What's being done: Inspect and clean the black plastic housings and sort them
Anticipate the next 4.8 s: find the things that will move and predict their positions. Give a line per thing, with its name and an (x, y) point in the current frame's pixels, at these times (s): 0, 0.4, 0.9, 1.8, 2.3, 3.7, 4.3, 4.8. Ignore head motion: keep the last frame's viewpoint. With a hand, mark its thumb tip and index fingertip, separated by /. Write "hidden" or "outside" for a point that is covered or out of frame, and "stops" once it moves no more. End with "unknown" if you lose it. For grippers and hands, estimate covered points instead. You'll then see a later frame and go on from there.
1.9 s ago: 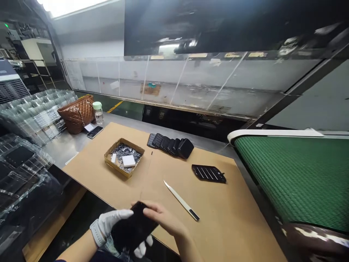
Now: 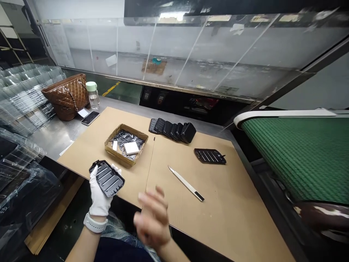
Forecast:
black ribbed plastic housing: (107, 178) (109, 179) (132, 189) (134, 196) (135, 196) (133, 197) (133, 196) (126, 187)
white-handled trimming knife: (186, 183) (184, 180) (160, 190) (143, 196) (146, 195) (146, 195) (146, 194) (185, 192)
left hand: (100, 167)/(108, 164) (100, 169)/(110, 162) (118, 171)/(134, 167) (123, 178)/(139, 178) (124, 182)/(136, 179) (125, 186)/(133, 177) (127, 189)/(132, 178) (109, 167)/(127, 166)
right hand: (119, 214)/(114, 210) (175, 175)/(178, 172) (156, 188)/(153, 176) (139, 193)/(134, 179) (140, 190)/(135, 174) (139, 190)/(133, 175) (138, 188)/(132, 175) (172, 176)/(170, 171)

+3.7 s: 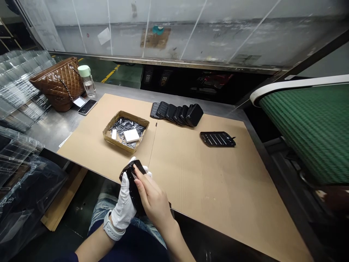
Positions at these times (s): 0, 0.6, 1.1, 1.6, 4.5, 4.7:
black ribbed plastic housing: (134, 186) (134, 184) (125, 177) (116, 168) (142, 166) (145, 166)
white-handled trimming knife: (145, 185) (145, 183) (190, 180) (188, 177) stops
white sponge block: (131, 135) (131, 135) (131, 135) (131, 135) (153, 190) (148, 189)
left hand: (125, 175)/(133, 166) (127, 178)/(133, 167) (106, 157)/(126, 155) (109, 155)/(112, 158) (131, 153)/(143, 158) (134, 155)/(147, 162)
right hand: (138, 180)/(131, 164) (137, 177)/(131, 164) (175, 163)/(173, 157) (150, 149)/(151, 140) (145, 196)/(147, 194) (141, 195)/(140, 193)

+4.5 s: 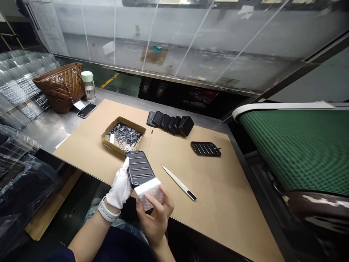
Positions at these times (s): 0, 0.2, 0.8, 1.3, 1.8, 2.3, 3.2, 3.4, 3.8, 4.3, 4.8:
black ribbed plastic housing: (140, 170) (143, 170) (120, 175) (155, 193) (157, 196) (154, 195) (151, 196) (152, 197) (150, 185) (148, 170) (148, 172)
white sponge block: (149, 193) (144, 192) (127, 141) (128, 145) stops
left hand: (130, 157)/(141, 162) (132, 159)/(144, 166) (113, 160)/(121, 158) (144, 174)/(155, 174) (146, 175)/(157, 177) (142, 174)/(155, 177) (142, 173)/(154, 177) (144, 174)/(155, 177) (139, 169)/(146, 170) (141, 167)/(143, 160) (142, 170)/(143, 161)
right hand: (141, 199)/(144, 196) (138, 198)/(137, 195) (127, 137)/(129, 135) (164, 173)/(157, 168) (168, 176)/(159, 169) (169, 177)/(159, 167) (164, 178)/(155, 170) (166, 178)/(157, 169) (167, 176)/(157, 167) (158, 173)/(153, 170) (157, 175)/(152, 171)

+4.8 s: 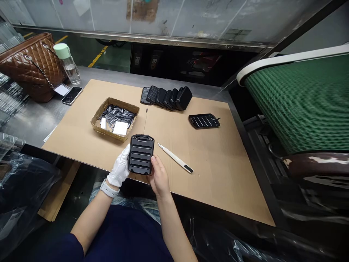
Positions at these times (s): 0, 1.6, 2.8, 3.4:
black ribbed plastic housing: (141, 154) (200, 99) (212, 96) (212, 96)
black ribbed plastic housing: (204, 121) (204, 121) (124, 159) (125, 162)
left hand: (136, 152)/(137, 143) (124, 156)/(126, 155) (113, 143)/(132, 143) (119, 153)/(129, 148)
right hand: (152, 156)/(147, 152) (197, 97)/(201, 96) (137, 182)/(139, 145) (132, 172)/(138, 151)

